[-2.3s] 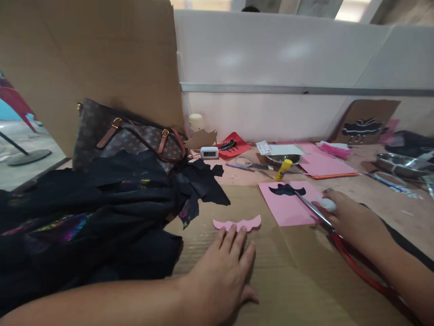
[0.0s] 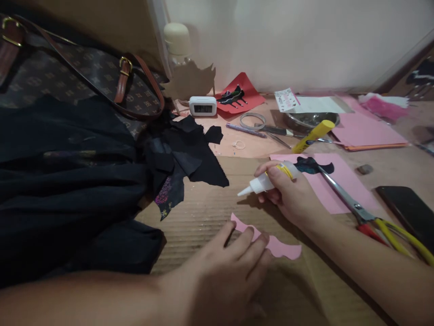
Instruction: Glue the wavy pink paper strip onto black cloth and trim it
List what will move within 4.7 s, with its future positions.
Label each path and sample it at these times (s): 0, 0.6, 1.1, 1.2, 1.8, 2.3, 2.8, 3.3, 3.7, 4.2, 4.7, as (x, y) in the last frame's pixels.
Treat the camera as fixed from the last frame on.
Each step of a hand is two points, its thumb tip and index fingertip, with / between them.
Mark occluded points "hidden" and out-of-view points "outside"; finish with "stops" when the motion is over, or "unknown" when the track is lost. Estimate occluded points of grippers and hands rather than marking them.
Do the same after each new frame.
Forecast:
wavy pink paper strip: (264, 239) (264, 237) (260, 243) (260, 242) (259, 242) (261, 246) stops
glue bottle with yellow label: (270, 180) (271, 181) (274, 191) (273, 191) (267, 191) (268, 184) (272, 194) (269, 192) stops
left hand: (271, 313)/(269, 250) (277, 311)/(283, 263) (278, 325)/(279, 263) (277, 324)/(276, 260) (274, 321)/(277, 260) (263, 303)/(258, 234) (261, 289)/(256, 231) (262, 286)/(258, 231) stops
right hand: (265, 165)/(258, 176) (272, 165)/(260, 176) (271, 170)/(265, 188) (266, 176)/(262, 191) (257, 180)/(251, 191) (252, 183)/(252, 176) (250, 186)/(263, 190) (253, 182)/(250, 193) (251, 183)/(250, 196) stops

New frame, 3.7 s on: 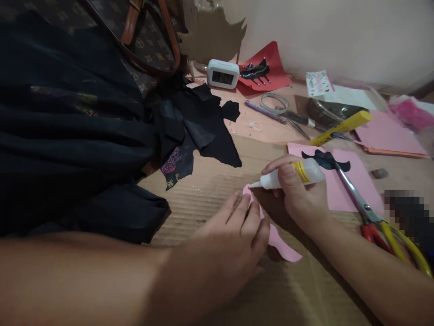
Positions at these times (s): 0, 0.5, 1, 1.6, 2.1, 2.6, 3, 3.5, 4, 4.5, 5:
left hand: (264, 263)/(267, 215) (264, 265)/(267, 216) (263, 265)/(266, 216) (263, 264)/(266, 216) (263, 266)/(266, 216) (263, 264)/(265, 216) (264, 265)/(264, 216) (263, 265)/(265, 217) (262, 264)/(265, 216) (259, 254)/(265, 215) (250, 246)/(263, 217)
right hand: (278, 163)/(269, 179) (275, 163)/(267, 177) (273, 165)/(266, 178) (269, 164)/(265, 176) (270, 164)/(264, 176) (268, 165)/(265, 178) (265, 170)/(263, 178) (266, 166)/(265, 178) (261, 171)/(263, 180) (262, 170)/(262, 179) (286, 167)/(273, 177)

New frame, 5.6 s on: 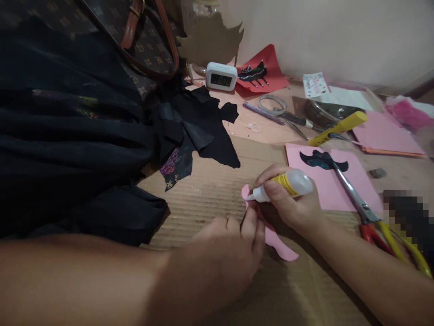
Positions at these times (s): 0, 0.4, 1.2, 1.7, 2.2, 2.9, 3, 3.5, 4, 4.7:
glue bottle with yellow label: (285, 186) (284, 186) (284, 181) (282, 184) (283, 183) (300, 171) (300, 172) (292, 182) (288, 181) (287, 181)
left hand: (249, 247)/(261, 220) (248, 246)/(260, 219) (248, 247)/(262, 218) (248, 246)/(260, 219) (248, 247)/(260, 218) (258, 276)/(266, 229) (261, 277)/(270, 230) (263, 280)/(269, 231) stops
right hand: (257, 181)/(258, 192) (257, 181)/(259, 189) (258, 175)/(259, 182) (255, 181)/(258, 185) (255, 178)/(259, 184) (288, 158)/(273, 171) (286, 160)/(273, 174) (265, 175)/(269, 189) stops

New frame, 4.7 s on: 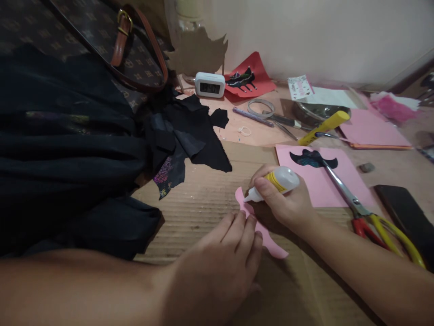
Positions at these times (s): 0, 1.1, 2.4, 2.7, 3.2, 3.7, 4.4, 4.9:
wavy pink paper strip: (259, 227) (259, 227) (259, 230) (250, 226) (245, 214) stops
glue bottle with yellow label: (274, 183) (274, 180) (284, 173) (285, 174) (278, 188) (274, 186) stops
left hand: (258, 283)/(261, 232) (258, 280)/(261, 231) (263, 296)/(260, 236) (265, 302)/(253, 233) (260, 294)/(254, 224) (259, 297)/(255, 227) (259, 292)/(256, 224) (261, 292)/(257, 223)
right hand: (250, 178)/(256, 193) (250, 175)/(257, 189) (262, 165)/(260, 176) (268, 165)/(262, 178) (252, 191)/(254, 190) (247, 185)/(251, 188) (247, 181)/(254, 193) (245, 184)/(249, 192)

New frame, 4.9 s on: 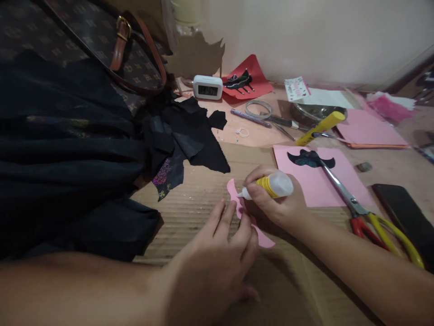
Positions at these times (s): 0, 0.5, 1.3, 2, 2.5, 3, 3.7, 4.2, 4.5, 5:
glue bottle with yellow label: (269, 187) (271, 186) (270, 188) (272, 185) (293, 176) (304, 175) (281, 187) (276, 193) (285, 198) (278, 199)
left hand: (260, 293)/(255, 224) (260, 293)/(254, 225) (260, 294)/(255, 224) (259, 293)/(254, 226) (255, 292)/(254, 225) (240, 258)/(240, 215) (244, 259)/(245, 216) (245, 259)/(247, 216) (243, 259)/(245, 218) (244, 260)/(245, 220)
right hand: (243, 184)/(247, 192) (245, 182)/(251, 194) (244, 184)/(250, 197) (246, 181)/(253, 194) (272, 162)/(268, 182) (267, 181)/(267, 174) (257, 185)/(259, 190) (249, 193)/(256, 200) (256, 199)/(262, 203) (251, 202)/(258, 207)

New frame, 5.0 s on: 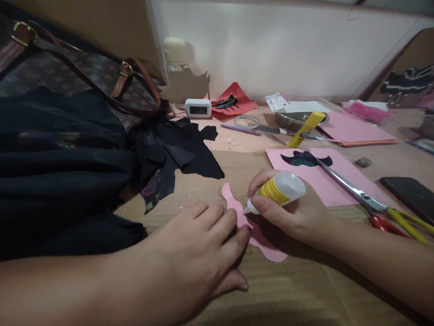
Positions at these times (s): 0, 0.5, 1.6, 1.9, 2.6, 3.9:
glue bottle with yellow label: (275, 191) (282, 197) (288, 193) (282, 198) (282, 196) (289, 183)
right hand: (247, 199)/(255, 204) (250, 203)/(259, 211) (256, 197)/(264, 209) (251, 204)/(265, 216) (249, 204)/(259, 223) (256, 181)/(261, 189)

